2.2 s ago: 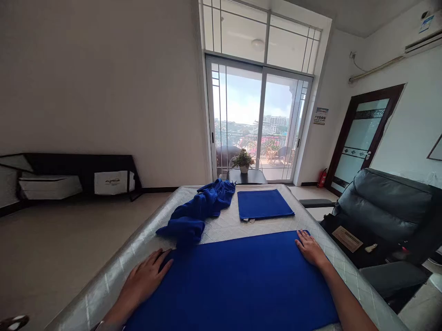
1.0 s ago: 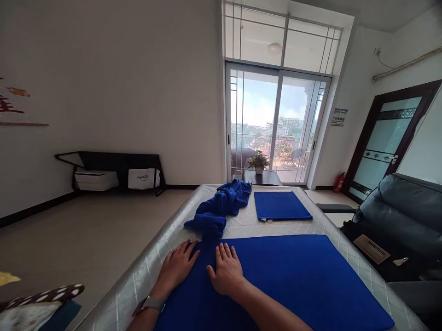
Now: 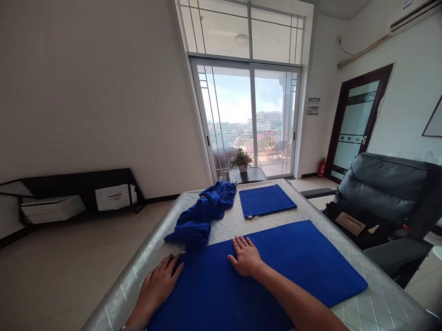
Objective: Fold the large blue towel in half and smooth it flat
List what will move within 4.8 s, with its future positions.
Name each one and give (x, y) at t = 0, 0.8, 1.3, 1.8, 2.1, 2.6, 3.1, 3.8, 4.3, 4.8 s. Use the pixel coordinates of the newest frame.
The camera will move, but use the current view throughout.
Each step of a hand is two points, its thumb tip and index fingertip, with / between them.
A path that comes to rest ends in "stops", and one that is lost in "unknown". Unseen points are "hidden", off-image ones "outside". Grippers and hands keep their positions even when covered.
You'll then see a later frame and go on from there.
right hand: (227, 256)/(232, 239) (292, 230)/(294, 222) (299, 227)/(303, 220) (281, 229)/(284, 223) (216, 266)/(224, 246) (208, 280)/(220, 255) (278, 243)/(286, 231) (307, 235)/(313, 226) (298, 234)/(302, 225) (239, 259)/(236, 245)

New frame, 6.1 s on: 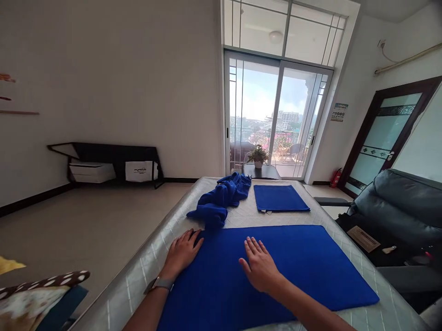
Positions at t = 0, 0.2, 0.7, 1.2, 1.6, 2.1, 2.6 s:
right hand: (241, 257)/(244, 241) (188, 292)/(201, 263) (233, 278)/(241, 255) (316, 264)/(320, 250) (333, 266)/(332, 252) (311, 258)/(310, 247) (197, 277)/(205, 253)

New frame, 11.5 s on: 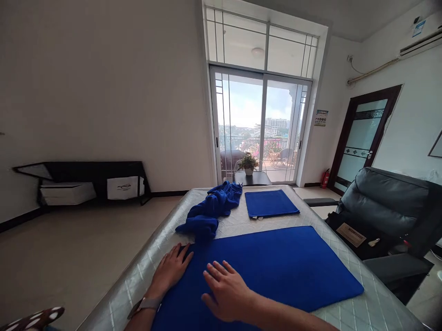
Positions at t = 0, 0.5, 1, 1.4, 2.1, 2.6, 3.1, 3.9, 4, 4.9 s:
right hand: (203, 295)/(203, 269) (214, 287)/(220, 263) (317, 260)/(320, 247) (314, 259)/(315, 249) (168, 314)/(173, 286) (204, 266)/(206, 253) (200, 263)/(204, 247) (279, 239)/(280, 230) (292, 236)/(294, 228) (305, 233)/(309, 226)

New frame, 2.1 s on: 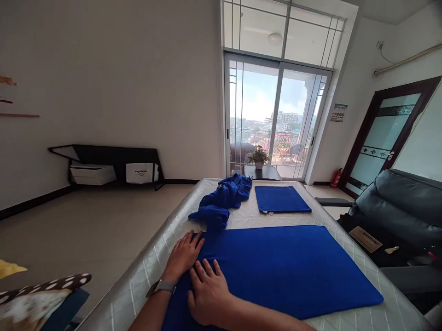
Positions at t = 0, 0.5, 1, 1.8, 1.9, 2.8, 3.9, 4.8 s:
left hand: (196, 246)/(204, 237) (201, 241)/(200, 232) (210, 243)/(213, 234) (208, 244)/(210, 234) unknown
right hand: (183, 298)/(187, 271) (217, 255)/(218, 243) (212, 252)/(216, 237) (290, 236)/(291, 227) (304, 235)/(305, 227) (318, 233)/(322, 227) (217, 249)/(221, 234) (318, 235)/(317, 227)

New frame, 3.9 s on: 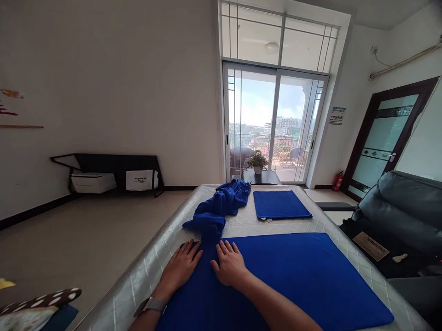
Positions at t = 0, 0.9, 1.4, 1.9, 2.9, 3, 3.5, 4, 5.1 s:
right hand: (210, 262)/(216, 245) (320, 242)/(319, 234) (321, 243)/(324, 235) (226, 273)/(226, 254) (297, 243)/(299, 233) (309, 243)/(311, 233) (290, 245)/(290, 234) (189, 309)/(204, 274) (344, 269)/(342, 255)

